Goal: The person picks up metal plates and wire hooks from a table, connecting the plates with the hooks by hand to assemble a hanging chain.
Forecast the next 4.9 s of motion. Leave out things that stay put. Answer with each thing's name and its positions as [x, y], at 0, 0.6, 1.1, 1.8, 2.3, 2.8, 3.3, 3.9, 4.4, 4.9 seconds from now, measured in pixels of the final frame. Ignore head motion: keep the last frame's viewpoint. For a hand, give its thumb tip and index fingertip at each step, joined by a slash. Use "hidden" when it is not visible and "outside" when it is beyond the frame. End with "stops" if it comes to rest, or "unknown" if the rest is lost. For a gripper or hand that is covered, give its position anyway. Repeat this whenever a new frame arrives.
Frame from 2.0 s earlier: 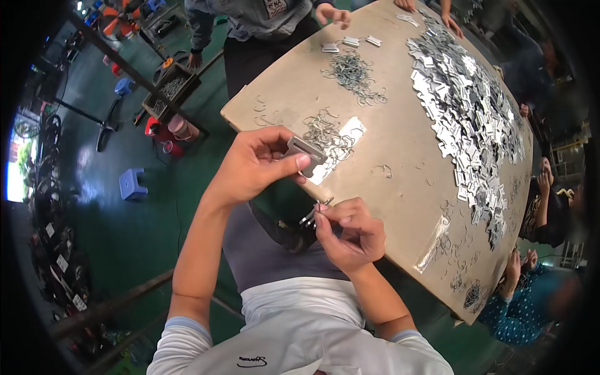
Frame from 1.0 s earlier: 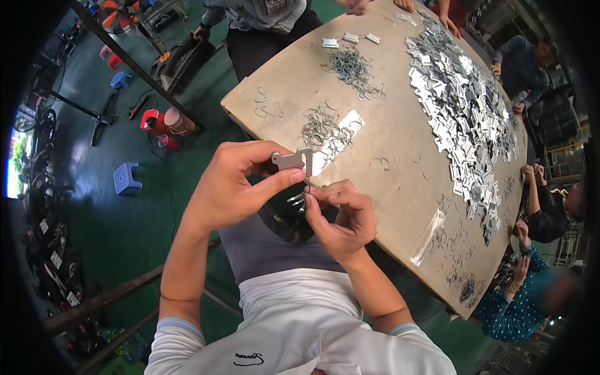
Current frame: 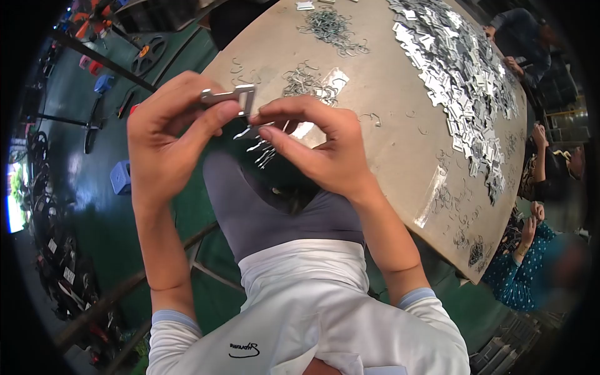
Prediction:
hanging chain of metal plates and hooks: [261, 146] [274, 138] [273, 146] [270, 152] [275, 154] [269, 158] [268, 155] [285, 167] [307, 184] [297, 177]
slotted metal plate: [230, 97] [196, 103] [218, 121] [225, 136] [240, 139] [258, 140] [272, 143] [281, 161] [303, 188] [295, 180]
slotted metal plate: hidden [436, 94] [406, 78] [390, 73] [390, 73] [390, 73] [390, 73] [390, 73] [395, 79] [324, 62]
small wire hook: hidden hidden hidden [377, 113] [381, 89] [354, 103] [275, 130] [287, 149] [310, 179] [301, 173]
left hand: [230, 107]/[229, 97] [196, 108]/[197, 104] [220, 127]/[217, 125] [227, 140]/[224, 138] [244, 147]/[240, 145] [257, 148]/[254, 149] [280, 154]/[279, 140] [253, 159]/[278, 131] [395, 87]/[396, 71] [333, 58]/[332, 61]
right hand: [268, 135]/[264, 111] [427, 93]/[432, 90] [412, 93]/[413, 83] [386, 113]/[381, 109] [383, 98]/[382, 95] [360, 107]/[353, 104] [281, 132]/[282, 129] [295, 170]/[298, 154] [315, 199]/[319, 183] [304, 189]/[308, 177]

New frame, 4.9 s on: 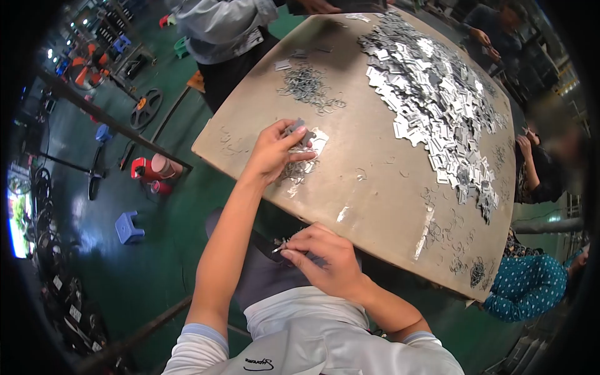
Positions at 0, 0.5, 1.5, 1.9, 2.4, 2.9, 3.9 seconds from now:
hanging chain of metal plates and hooks: [280, 246] [264, 234] [258, 239] [252, 239] [253, 223] [252, 219] [226, 220]
slotted metal plate: [279, 248] [264, 233] hidden hidden [249, 223] [248, 218] [212, 213]
slotted metal plate: [298, 134] [269, 186] [251, 211] [241, 219] [229, 208] [222, 202] [175, 191]
small wire hook: [284, 242] [274, 223] [269, 219] [262, 218] [251, 216] [239, 214] [194, 206]
left hand: [306, 127]/[306, 128] [262, 187]/[259, 169] [253, 213]/[257, 203] [244, 220]/[248, 210] [226, 209]/[226, 201] [224, 203]/[221, 195] [169, 198]/[161, 179]
right hand: [288, 255]/[289, 246] [277, 235]/[277, 228] [271, 226]/[276, 221] [267, 234]/[271, 227] outside/[310, 371] [262, 233]/[265, 217] [356, 179]/[357, 176]

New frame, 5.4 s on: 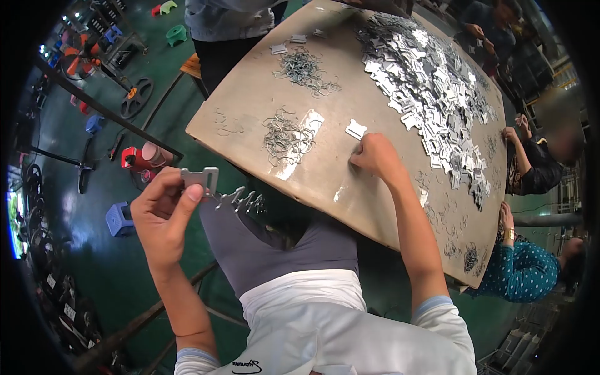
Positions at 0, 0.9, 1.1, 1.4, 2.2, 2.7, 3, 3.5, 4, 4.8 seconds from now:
hanging chain of metal plates and hooks: [240, 200] [234, 210] [230, 213] [236, 209] [247, 202] [264, 201] [272, 206] [258, 213] [277, 238] [271, 230]
slotted metal plate: [230, 198] [228, 209] [226, 211] hidden hidden hidden hidden hidden hidden hidden
slotted metal plate: [200, 180] [214, 189] [220, 189] [225, 187] [245, 169] [258, 177] [263, 186] [257, 213] [276, 240] [270, 231]
slotted metal plate: [356, 129] [356, 129] [356, 129] [356, 129] [356, 129] [356, 129] [356, 129] [356, 129] [363, 132] [294, 119]
small wire hook: hidden [283, 120] [296, 112] [298, 117] [255, 154] [256, 164] [261, 171] [256, 201] [275, 230] [272, 222]
left hand: [198, 187]/[193, 178] [211, 196]/[208, 190] [215, 198]/[213, 193] [221, 190]/[219, 185] [239, 178]/[236, 169] [258, 184]/[253, 175] [266, 190]/[262, 184] [207, 168]/[244, 160] [359, 132]/[362, 120] [293, 117]/[291, 114]
right hand: [359, 155]/[364, 154] [286, 115]/[293, 110] [295, 106]/[297, 102] [302, 114]/[298, 113] [262, 159]/[258, 151] [262, 169]/[262, 163] [266, 177]/[266, 166] [269, 218]/[271, 207] [286, 243]/[288, 234] [280, 234]/[281, 226]

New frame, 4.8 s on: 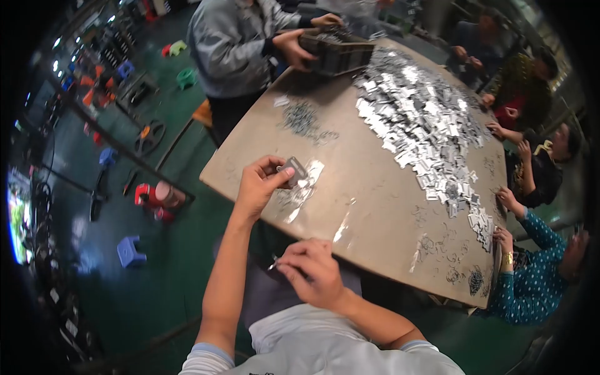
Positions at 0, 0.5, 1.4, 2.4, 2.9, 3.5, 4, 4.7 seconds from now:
hanging chain of metal plates and hooks: [275, 264] [264, 256] [264, 248] [217, 227] [206, 249] [222, 237] [219, 236] [186, 233]
slotted metal plate: [274, 265] [264, 256] [260, 243] [187, 201] hidden hidden hidden hidden
slotted metal plate: [292, 172] [247, 218] [254, 227] [139, 175] hidden hidden hidden hidden
small wire hook: [276, 258] [269, 246] [266, 238] [155, 184] hidden hidden hidden hidden
left hand: [292, 169]/[291, 166] [247, 218]/[244, 210] [253, 235]/[252, 223] [113, 178]/[119, 149] [68, 183]/[78, 146] [65, 197]/[71, 163] [59, 199]/[65, 165] [32, 186]/[39, 146]
right hand: [283, 268]/[283, 261] [273, 257]/[273, 249] [270, 251]/[272, 239] [292, 258]/[294, 251] [273, 253]/[266, 243] [275, 255]/[271, 252] [272, 253]/[269, 250] [244, 255]/[241, 251]

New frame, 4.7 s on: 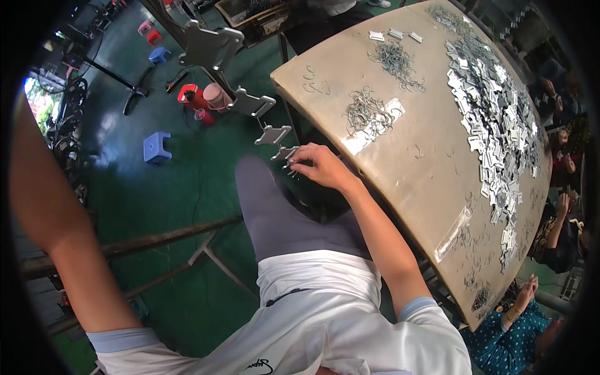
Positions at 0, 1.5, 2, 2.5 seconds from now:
hanging chain of metal plates and hooks: [255, 108] [289, 42] [290, 42] [296, 106]
slotted metal plate: hidden [285, 27] [290, 40] [296, 106]
slotted metal plate: hidden outside outside [256, 55]
small wire hook: hidden hidden outside [219, 21]
right hand: [295, 168]/[292, 162] [309, 104]/[309, 97] [281, 6]/outside [435, 66]/[431, 61]

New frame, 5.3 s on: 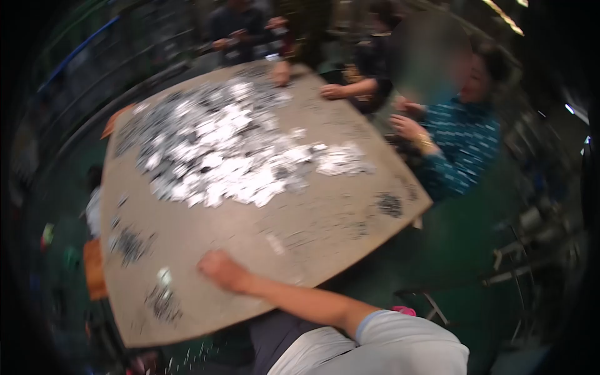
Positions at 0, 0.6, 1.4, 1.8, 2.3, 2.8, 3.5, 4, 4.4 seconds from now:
hanging chain of metal plates and hooks: [192, 356] outside outside outside outside outside outside outside hidden
left hand: outside/[100, 367] outside unknown
right hand: [210, 273]/[204, 268] [201, 271]/[201, 268] [202, 270]/[201, 267] [191, 323]/[187, 319] [217, 347]/[206, 338] [223, 350]/[215, 352] [200, 368]/[196, 365] outside outside

